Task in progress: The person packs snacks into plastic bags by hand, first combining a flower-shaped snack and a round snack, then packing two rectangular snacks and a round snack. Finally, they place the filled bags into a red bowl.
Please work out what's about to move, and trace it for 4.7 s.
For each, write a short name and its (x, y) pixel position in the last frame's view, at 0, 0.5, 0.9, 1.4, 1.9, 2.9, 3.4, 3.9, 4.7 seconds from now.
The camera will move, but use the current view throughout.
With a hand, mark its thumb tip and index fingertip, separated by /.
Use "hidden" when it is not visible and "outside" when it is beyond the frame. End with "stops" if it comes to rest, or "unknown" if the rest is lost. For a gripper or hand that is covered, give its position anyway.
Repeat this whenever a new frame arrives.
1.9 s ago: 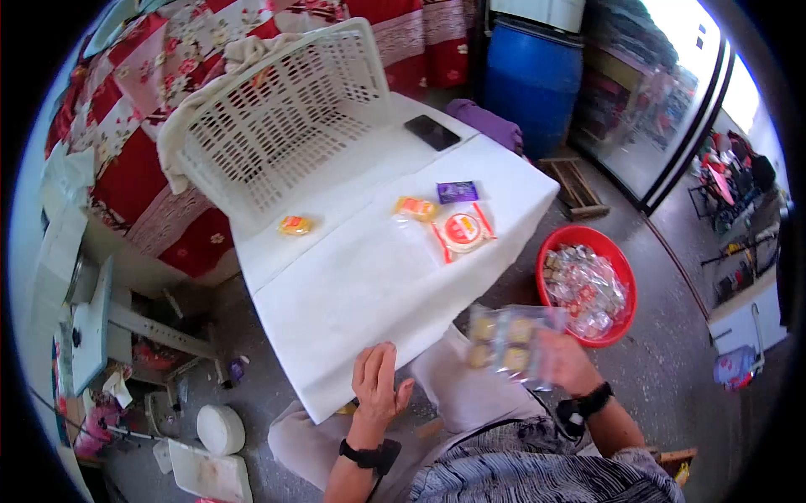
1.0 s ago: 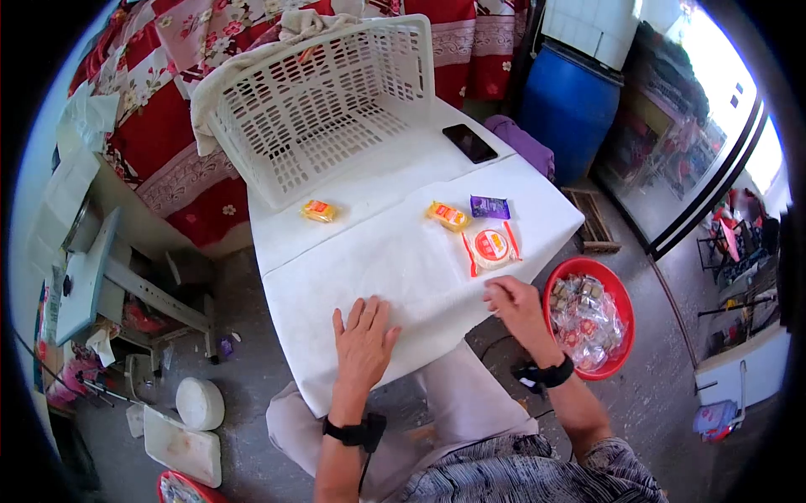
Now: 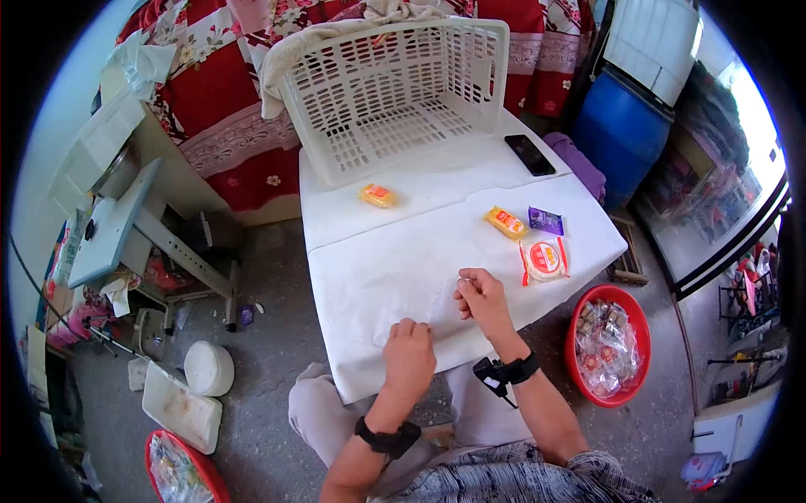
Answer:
clear plastic bag: (416, 306) (396, 297) (384, 303) (389, 297) (389, 291) (423, 293) (426, 288) (394, 279) (380, 275)
left hand: (429, 331)/(424, 332) (416, 329)/(410, 334) (432, 334)/(412, 335) (432, 335)/(411, 332) (414, 330)/(411, 326) (410, 337)/(406, 327) (397, 340)/(401, 325) (391, 322)/(391, 320) (390, 324)/(393, 323)
right hand: (460, 279)/(458, 274) (428, 304)/(429, 316) (431, 303)/(427, 313) (414, 308)/(425, 318) (414, 306)/(432, 322) (424, 332)/(445, 324) (424, 332)/(445, 319) (428, 318)/(419, 298) (433, 316)/(429, 294)

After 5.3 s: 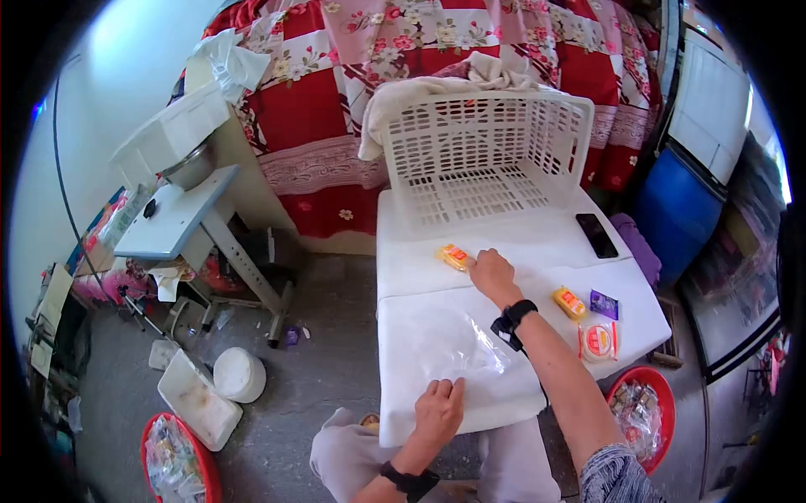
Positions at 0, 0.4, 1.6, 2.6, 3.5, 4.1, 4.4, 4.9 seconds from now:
clear plastic bag: (458, 345) (461, 349) (488, 356) (463, 350) (464, 357) (449, 353) stops
yellow rectangular wrapped snack: (455, 258) (461, 270) (489, 376) (459, 361) stops
yellow rectangular wrapped snack: (569, 302) (569, 302) (569, 302) (562, 301) (465, 375) (443, 357) stops
round snack in red and white wrapper: (598, 341) (598, 341) (598, 341) (598, 341) (598, 341) (598, 341) (587, 348) (515, 411)
left hand: (458, 396)/(463, 379) (461, 389)/(464, 377) (482, 397)/(488, 377) (469, 392)/(471, 376) (473, 399)/(479, 379) (455, 396)/(459, 379) (461, 395)/(462, 388) (470, 396)/(469, 387)
right hand: (470, 261)/(479, 263) (465, 272)/(479, 270) (500, 403)/(488, 386) (565, 314)/(578, 304) (485, 409)/(474, 396) (571, 369)/(577, 358) (596, 346)/(620, 332) (535, 403)/(535, 411)

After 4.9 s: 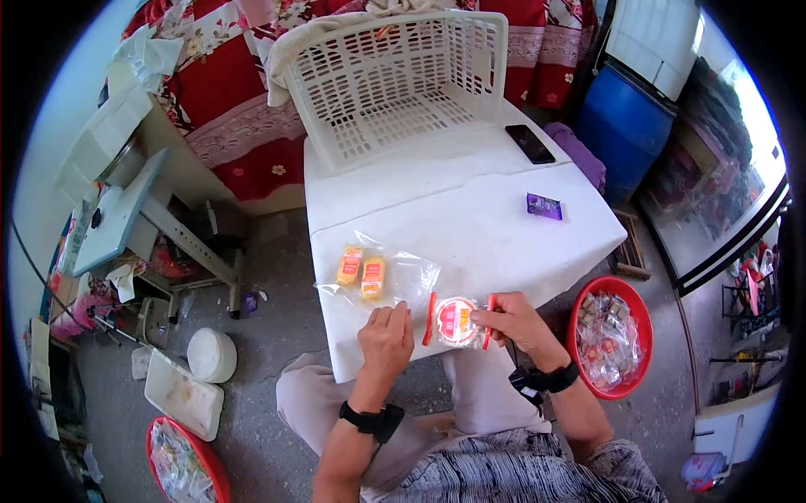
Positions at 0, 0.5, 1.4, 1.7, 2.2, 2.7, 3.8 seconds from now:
clear plastic bag: (380, 275) (385, 281) (365, 290) (362, 286) (420, 316) (613, 324) (613, 340)
yellow rectangular wrapped snack: (350, 265) (350, 268) (326, 275) (322, 275) (425, 303) (632, 295) hidden
yellow rectangular wrapped snack: (373, 278) (378, 283) (347, 290) (337, 285) (394, 317) (615, 309) hidden
round snack in red and white wrapper: (458, 321) (425, 295) (383, 296) (374, 285) (437, 319) (621, 332) (620, 344)
left hand: (408, 311)/(404, 302) (414, 319)/(415, 305) (409, 324)/(407, 307) (402, 328)/(403, 311) (444, 366)/(456, 352) (471, 386)/(473, 371) unknown
right hand: (476, 308)/(481, 318) (439, 306)/(437, 313) (423, 292)/(415, 309) (426, 290)/(419, 280) (466, 319)/(451, 326) (629, 349)/(619, 349) unknown

